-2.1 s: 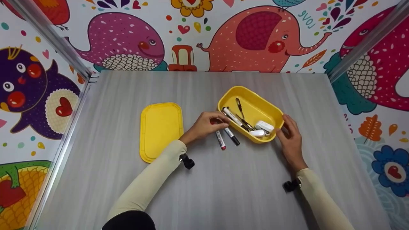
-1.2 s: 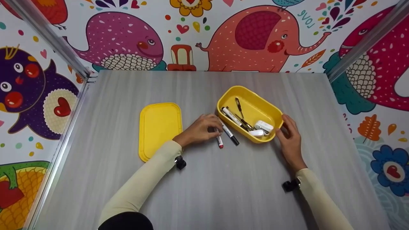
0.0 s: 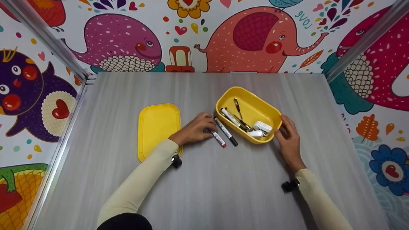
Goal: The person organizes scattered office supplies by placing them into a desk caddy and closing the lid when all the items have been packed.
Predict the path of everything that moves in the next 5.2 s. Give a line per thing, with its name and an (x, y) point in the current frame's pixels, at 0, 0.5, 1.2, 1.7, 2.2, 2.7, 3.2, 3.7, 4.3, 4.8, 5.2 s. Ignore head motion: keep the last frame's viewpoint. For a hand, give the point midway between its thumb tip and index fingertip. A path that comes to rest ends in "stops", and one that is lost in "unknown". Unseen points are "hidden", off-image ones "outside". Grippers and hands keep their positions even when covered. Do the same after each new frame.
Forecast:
white marker with red cap: (216, 136) (216, 137) (216, 136) (218, 131) (222, 128) (230, 126) (240, 122) (247, 118) (249, 117) stops
left hand: (215, 137) (215, 139) (216, 139) (218, 135) (223, 132) (230, 130) (239, 126) (246, 121) (250, 121) stops

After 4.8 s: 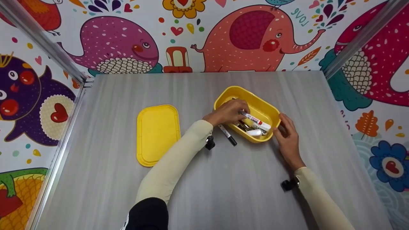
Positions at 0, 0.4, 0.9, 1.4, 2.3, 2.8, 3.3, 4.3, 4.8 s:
white marker with red cap: (248, 116) (249, 115) (235, 115) stops
left hand: (248, 119) (249, 118) (249, 119) (244, 126) (237, 133) (232, 138) (229, 142) (227, 140) (226, 137)

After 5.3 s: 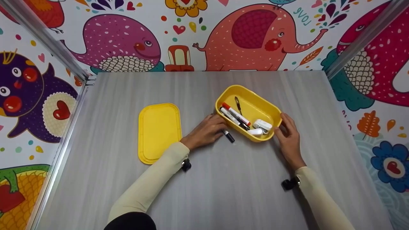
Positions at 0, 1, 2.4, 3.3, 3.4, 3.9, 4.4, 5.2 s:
white marker with black cap: (224, 130) (221, 136) (235, 132) (243, 123) (243, 123) (245, 119) (246, 117) (248, 116)
left hand: (226, 135) (222, 140) (234, 136) (241, 127) (242, 126) (245, 123) (245, 120) (249, 119)

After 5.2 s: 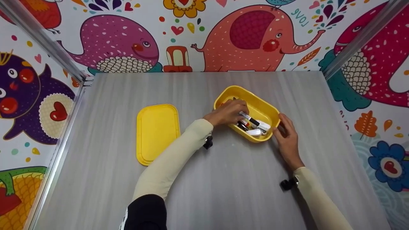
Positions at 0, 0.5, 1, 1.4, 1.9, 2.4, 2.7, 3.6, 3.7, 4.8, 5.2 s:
left hand: (247, 120) (248, 118) (247, 114) (235, 113) (215, 120) (200, 127) (188, 131) (152, 153) (147, 156) (140, 161) (144, 158)
right hand: (276, 123) (276, 123) (276, 124) (276, 124) (278, 123) (263, 127) (249, 132) (207, 148) (201, 150) (179, 148) (184, 143)

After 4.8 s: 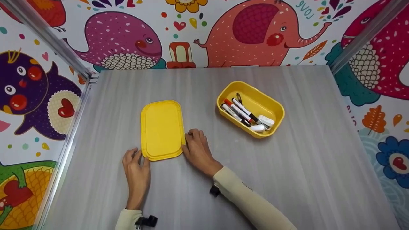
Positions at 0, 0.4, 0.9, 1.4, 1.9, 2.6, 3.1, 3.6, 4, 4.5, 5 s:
yellow plastic lid: (163, 130) (167, 127) (178, 119) (189, 114) (202, 110) (222, 108) (232, 107) (236, 104) (240, 101) (238, 97) (234, 104)
left hand: (145, 157) (148, 154) (158, 148) (169, 142) (181, 137) (200, 133) (210, 131) (213, 129) (217, 130) (222, 132) (230, 134)
right hand: (183, 143) (187, 138) (201, 133) (213, 130) (225, 129) (245, 129) (255, 128) (258, 126) (256, 129) (250, 132) (244, 131)

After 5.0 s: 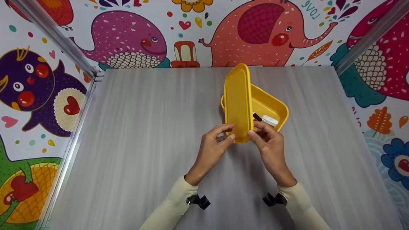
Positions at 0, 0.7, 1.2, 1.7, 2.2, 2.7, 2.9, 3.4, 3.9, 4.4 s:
yellow plastic lid: (238, 103) (217, 111) (215, 117) (224, 119) (233, 121) (239, 121) (243, 123) (250, 119) (252, 116) (255, 113)
left hand: (234, 133) (218, 118) (205, 117) (205, 118) (210, 120) (217, 126) (222, 130) (232, 131) (235, 129) (240, 127)
right hand: (248, 131) (224, 140) (215, 147) (248, 122) (255, 119) (259, 115) (261, 114) (266, 108) (265, 102) (266, 98)

